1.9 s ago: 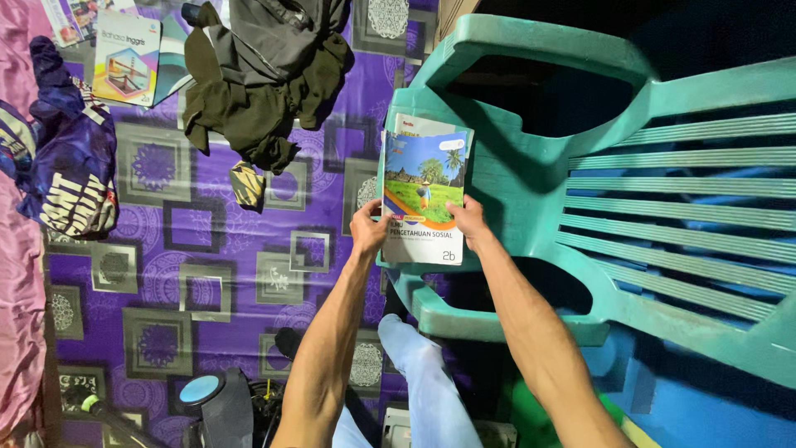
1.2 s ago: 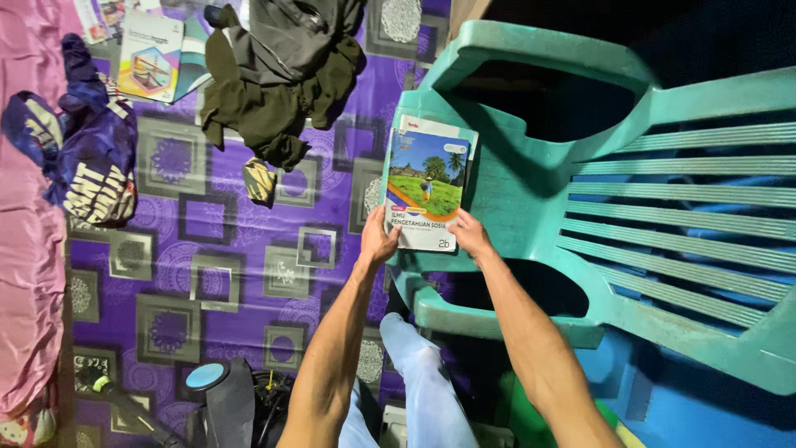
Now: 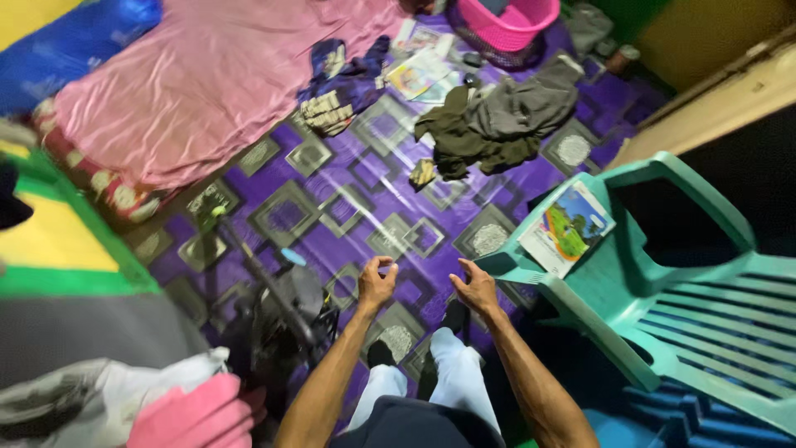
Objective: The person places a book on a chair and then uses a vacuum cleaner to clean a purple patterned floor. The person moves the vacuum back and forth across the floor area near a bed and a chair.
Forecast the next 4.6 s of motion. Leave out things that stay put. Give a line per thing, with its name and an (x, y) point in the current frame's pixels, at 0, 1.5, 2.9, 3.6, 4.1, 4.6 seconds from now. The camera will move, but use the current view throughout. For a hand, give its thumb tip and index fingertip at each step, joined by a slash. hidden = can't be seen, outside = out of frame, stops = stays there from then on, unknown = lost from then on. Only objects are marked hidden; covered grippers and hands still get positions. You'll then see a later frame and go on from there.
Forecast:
black vacuum wand with green tip: (271, 286) (242, 309) (338, 327) (335, 379) (266, 333) (234, 290)
left hand: (394, 265)/(389, 260) (295, 352)/(266, 353) (376, 329)/(379, 342) (372, 371)/(383, 377) (306, 328)/(316, 334) (273, 296)/(288, 300)
right hand: (451, 276)/(461, 259) (357, 363)/(363, 340) (386, 389)/(381, 339) outside/(381, 402) (309, 409)/(304, 354) (276, 357)/(270, 310)

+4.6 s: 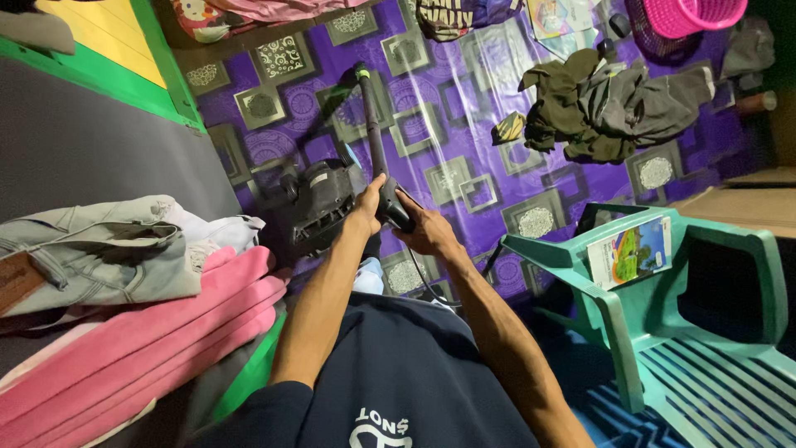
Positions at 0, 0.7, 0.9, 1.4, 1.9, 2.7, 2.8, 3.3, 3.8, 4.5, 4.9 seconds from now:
black vacuum wand with green tip: (378, 156) (396, 195) (403, 214) (392, 211) (363, 163) (359, 132) (362, 140) (388, 195) (421, 232) (431, 239) (411, 191)
left hand: (382, 175)/(392, 184) (413, 223)/(415, 234) (423, 244)/(424, 257) (414, 242)/(415, 255) (379, 189)/(389, 203) (375, 155)/(382, 168) (379, 162)/(384, 174) (407, 217)/(408, 232) (437, 245)/(439, 260) (442, 244)/(447, 255) (422, 197)/(429, 206)
right hand: (395, 233)/(399, 188) (418, 286)/(422, 237) (432, 307)/(431, 256) (418, 306)/(419, 250) (385, 247)/(389, 198) (385, 213)/(385, 167) (388, 222)/(388, 174) (415, 285)/(417, 237) (456, 323)/(456, 270) (487, 318)/(473, 272) (461, 260)/(447, 216)

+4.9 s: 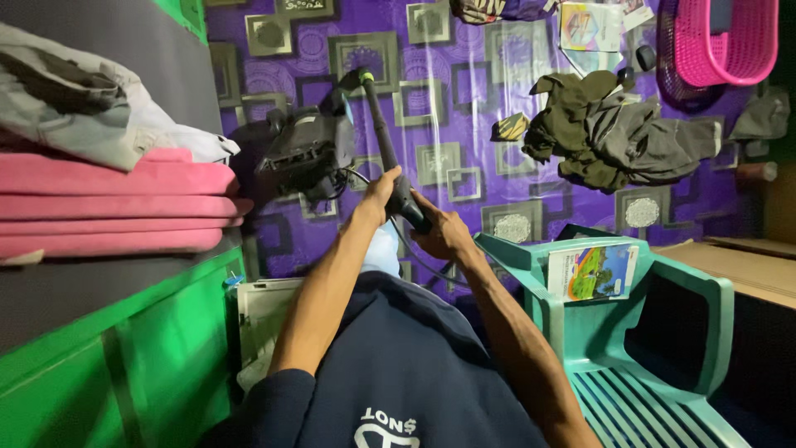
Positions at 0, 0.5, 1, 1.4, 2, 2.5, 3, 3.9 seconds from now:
black vacuum wand with green tip: (388, 154) (381, 85) (383, 61) (393, 82) (419, 165) (398, 132) (375, 70) (379, 83)
left hand: (399, 167)/(405, 180) (392, 107)/(396, 122) (389, 90)/(396, 105) (404, 116)/(405, 128) (444, 198)/(432, 202) (425, 163)/(413, 166) (399, 102)/(393, 110) (395, 114)/(390, 122)
right hand: (415, 237)/(415, 188) (411, 161)/(408, 111) (410, 140)/(408, 89) (423, 169)/(418, 121) (457, 259)/(454, 204) (441, 214)/(435, 166) (413, 146)/(408, 97) (407, 167)/(406, 119)

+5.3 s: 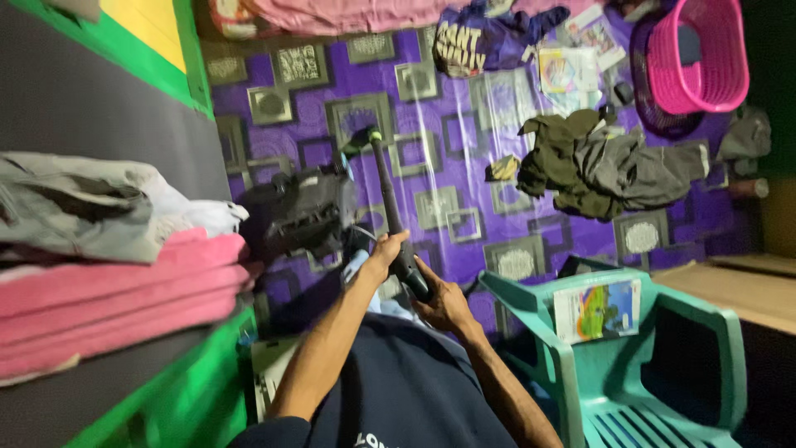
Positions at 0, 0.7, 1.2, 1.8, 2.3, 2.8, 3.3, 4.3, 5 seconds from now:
black vacuum wand with green tip: (393, 218) (392, 122) (379, 80) (387, 164) (377, 163) (363, 105) (364, 101) (364, 190) (357, 129)
left hand: (407, 231)/(407, 238) (405, 130)/(409, 147) (390, 99)/(394, 111) (401, 173)/(403, 185) (389, 175)/(392, 183) (361, 134)/(370, 149) (363, 136)/(372, 152) (389, 224)/(386, 239) (374, 151)/(377, 165)
right hand: (414, 301)/(419, 254) (395, 176)/(410, 145) (390, 138)/(396, 100) (396, 235)/(411, 192) (381, 233)/(398, 191) (356, 168)/(379, 129) (361, 172)/(381, 131) (359, 266)/(383, 219) (355, 191)/(372, 147)

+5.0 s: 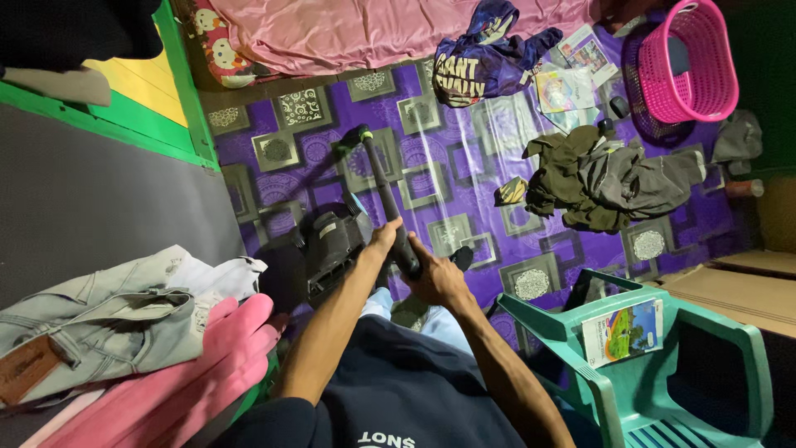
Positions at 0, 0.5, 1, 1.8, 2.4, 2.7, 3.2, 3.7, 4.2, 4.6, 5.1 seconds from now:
black vacuum wand with green tip: (388, 203) (396, 223) (418, 258) (401, 201) (412, 173) (427, 193) (452, 232) (476, 250) (434, 182) (415, 167) (403, 166)
left hand: (401, 214)/(404, 225) (408, 231)/(412, 240) (433, 273)/(431, 279) (412, 209)/(414, 218) (422, 178)/(421, 182) (441, 202)/(432, 203) (469, 239)/(454, 235) (498, 262)/(485, 261) (445, 195)/(439, 196) (420, 178)/(420, 181) (414, 181)/(412, 185)
right hand: (404, 278)/(413, 231) (416, 301)/(421, 251) (435, 346)/(448, 292) (408, 268)/(421, 225) (427, 228)/(431, 194) (446, 252)/(447, 213) (480, 289)/(479, 248) (506, 317)/(509, 275) (451, 242)/(458, 204) (431, 225)/(432, 186) (417, 232)/(426, 191)

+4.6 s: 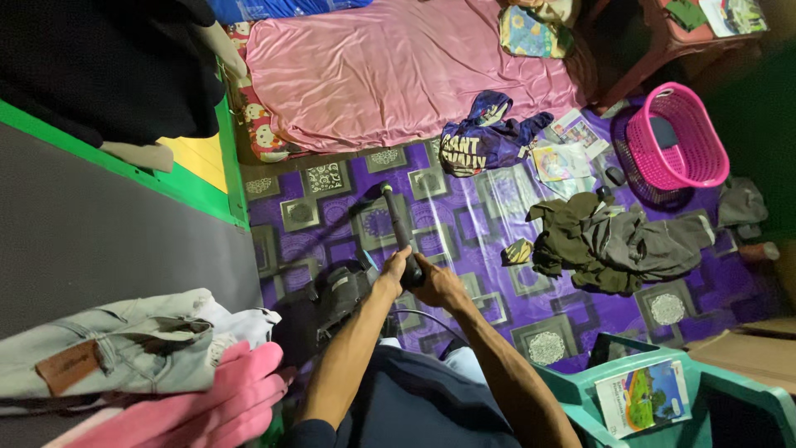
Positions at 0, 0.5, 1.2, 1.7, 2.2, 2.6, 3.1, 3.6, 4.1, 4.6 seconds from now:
black vacuum wand with green tip: (402, 234) (392, 233) (398, 302) (378, 271) (364, 229) (367, 226) (384, 286) (384, 306) (361, 254) (345, 228)
left hand: (408, 245)/(411, 248) (403, 247)/(404, 251) (423, 327)/(421, 334) (402, 295)/(401, 301) (380, 249)/(385, 256) (385, 254)/(382, 256) (404, 304)/(400, 311) (416, 328)/(413, 338) (383, 272)/(387, 286) (359, 258)/(368, 267)
right hand: (413, 288)/(416, 251) (400, 295)/(410, 256) (415, 387)/(424, 337) (392, 346)/(395, 298) (376, 292)/(382, 252) (387, 292)/(389, 252) (400, 365)/(405, 316) (402, 397)/(410, 342) (374, 326)/(381, 282) (355, 294)/(360, 251)

